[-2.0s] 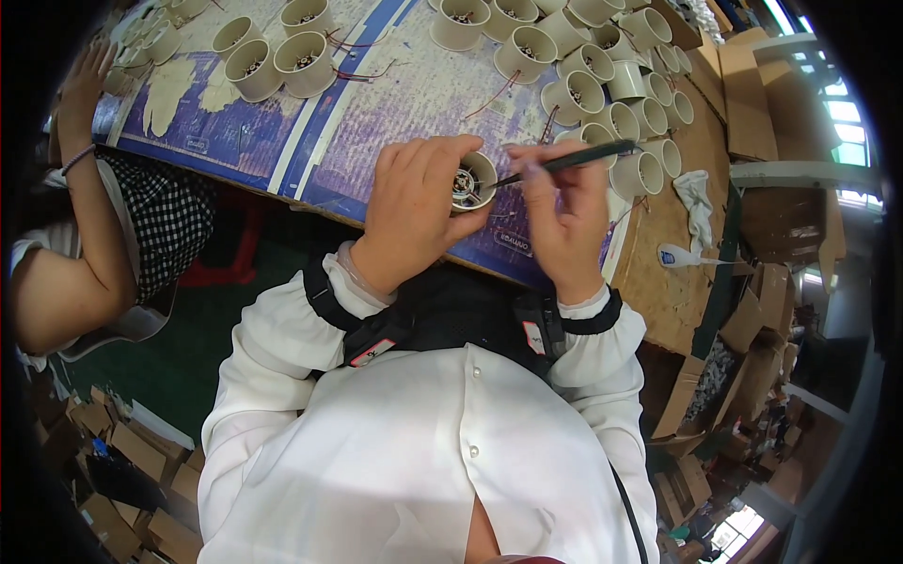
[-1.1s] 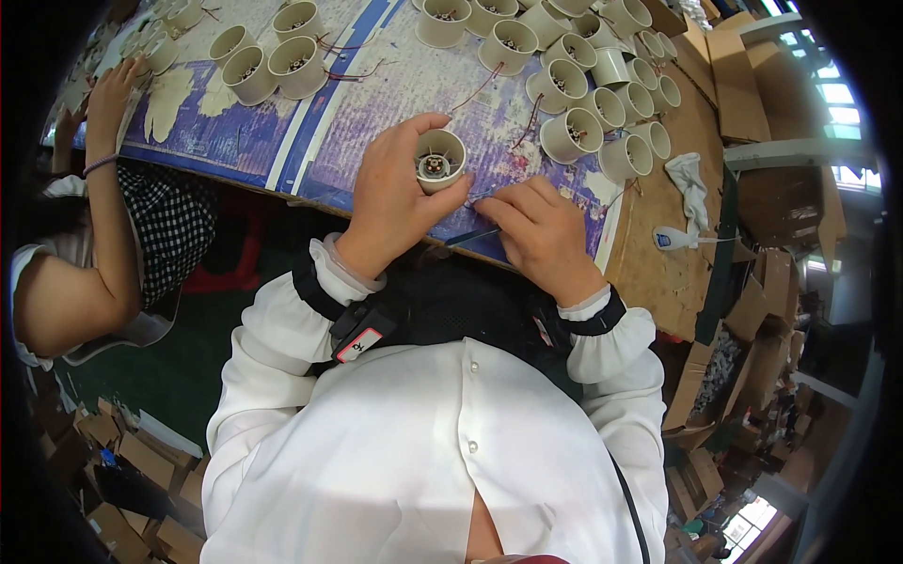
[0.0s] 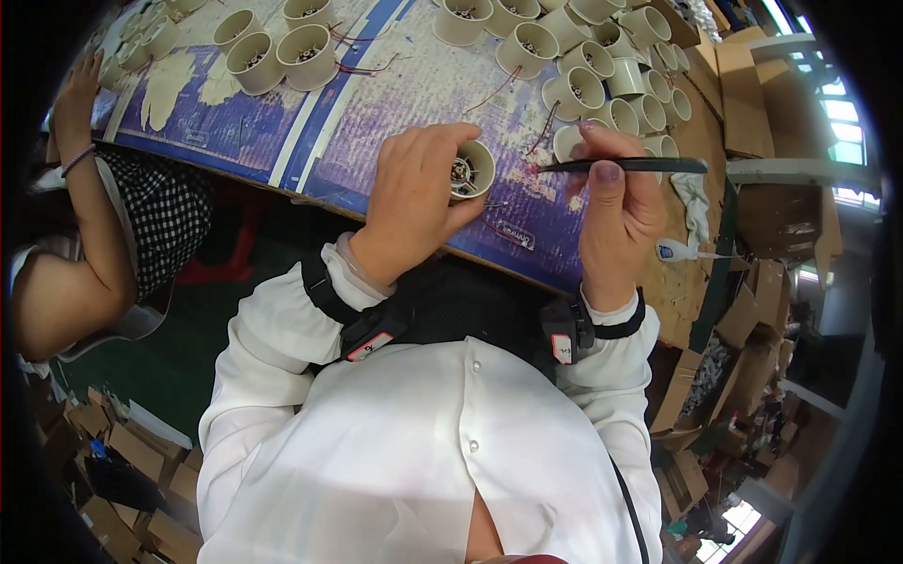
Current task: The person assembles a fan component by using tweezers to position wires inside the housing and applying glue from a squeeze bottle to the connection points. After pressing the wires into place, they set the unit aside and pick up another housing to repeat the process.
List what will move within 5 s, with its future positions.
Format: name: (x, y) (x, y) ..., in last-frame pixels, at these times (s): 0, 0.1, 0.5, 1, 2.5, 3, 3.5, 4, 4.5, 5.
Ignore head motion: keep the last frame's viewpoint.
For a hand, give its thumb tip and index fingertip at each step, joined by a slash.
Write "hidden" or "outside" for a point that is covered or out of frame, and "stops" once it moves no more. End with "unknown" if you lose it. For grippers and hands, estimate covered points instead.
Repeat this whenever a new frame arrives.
dark green tweezers: (621, 165) (573, 166) (526, 159) (538, 154) (545, 164) (544, 157) (542, 151) (541, 157) (545, 149) (547, 149)
right hand: (567, 167)/(563, 144) (553, 162)/(542, 144) (493, 164)/(496, 151) (493, 167)/(501, 154) (515, 167)/(519, 162) unknown

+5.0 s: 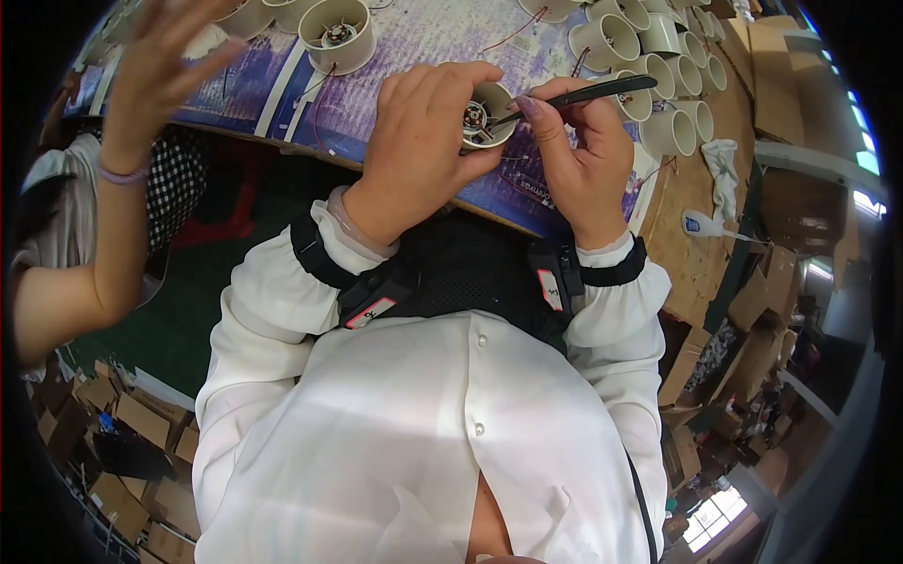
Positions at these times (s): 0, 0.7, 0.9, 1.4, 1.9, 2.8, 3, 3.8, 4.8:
dark green tweezers: (574, 97) (569, 95) (567, 94) (564, 97) (567, 98) (566, 107) (562, 105) (558, 112) hidden
right hand: (522, 106)/(529, 91) (519, 105)/(526, 90) (514, 105)/(523, 91) (511, 107)/(519, 95) (511, 107)/(519, 95) (511, 116)/(521, 102) (506, 115)/(514, 102) (510, 119)/(517, 110) (633, 158)/(636, 132)

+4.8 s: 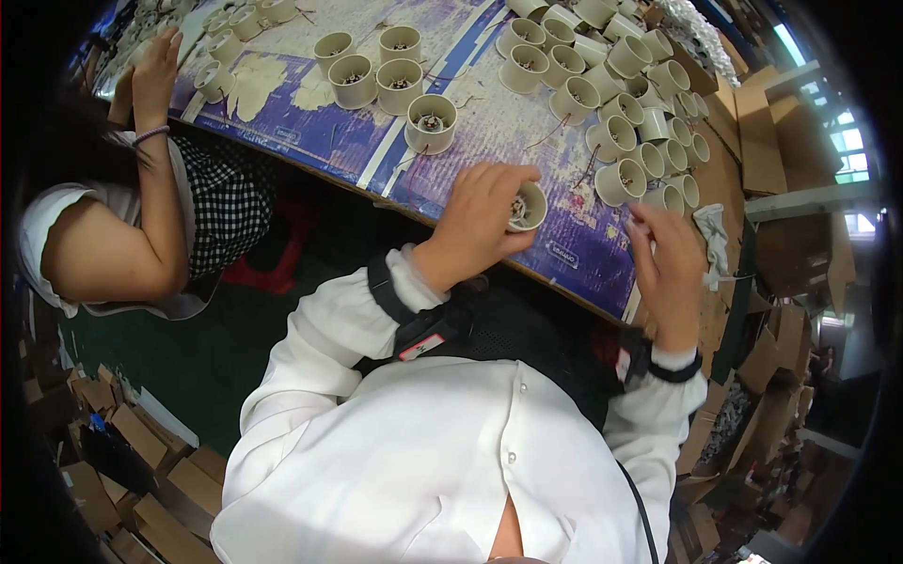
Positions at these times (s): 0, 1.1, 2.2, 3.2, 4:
cream cylindrical fan housing: (523, 207) (564, 227) (565, 234) (568, 231) hidden
cream cylindrical fan housing: (430, 124) (484, 155) (498, 158) stops
dark green tweezers: hidden (661, 304) (661, 304) (656, 261) (625, 224)
left hand: (527, 226)/(535, 176) (506, 174)/(491, 124) (564, 256)/(580, 205) (573, 242)/(585, 201) unknown
right hand: (635, 225)/(635, 205) (590, 273)/(606, 243) (582, 268)/(581, 249) (658, 295)/(660, 280) (594, 233)/(601, 221)

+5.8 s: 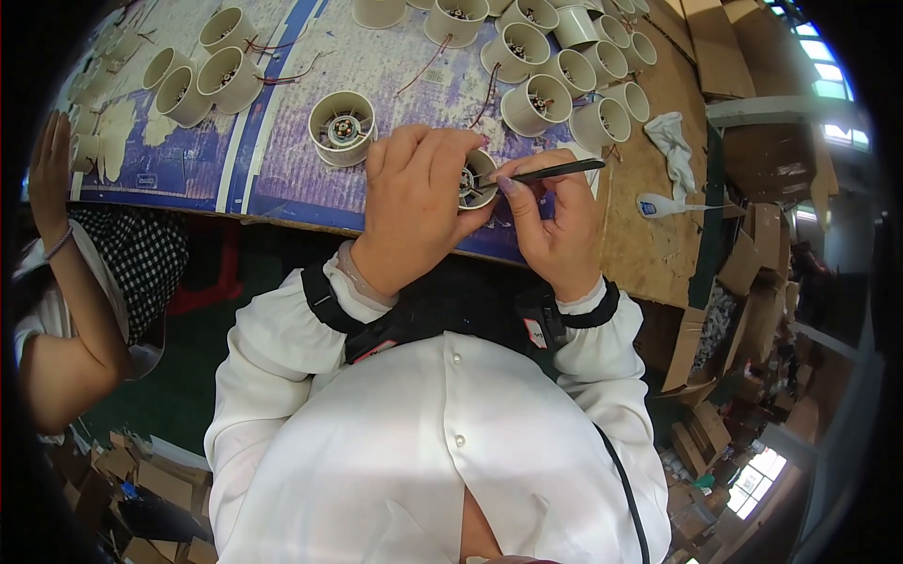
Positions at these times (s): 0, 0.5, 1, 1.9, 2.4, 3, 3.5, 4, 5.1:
cream cylindrical fan housing: (474, 180) (474, 180) (473, 179) (475, 181) (440, 172) (444, 154) (437, 159) (439, 161) (443, 163)
dark green tweezers: (545, 172) (531, 174) (538, 172) (582, 178) (569, 215) stops
white glue squeeze bottle: (657, 206) (657, 206) (657, 206) (657, 206) (657, 206) (609, 217) (564, 254) (557, 249) (557, 245)
left hand: (480, 199)/(480, 143) (476, 199)/(481, 140) (475, 201)/(479, 140) (477, 201)/(481, 143) (458, 181)/(453, 128) (464, 173)/(447, 114) (442, 195)/(422, 121) (440, 196)/(419, 130) (447, 199)/(426, 136)
right hand: (507, 181)/(515, 171) (495, 180)/(496, 172) (505, 180)/(508, 170) (524, 184)/(528, 170) (607, 231)/(634, 220) (600, 224)/(609, 199) (557, 266)/(564, 239) stops

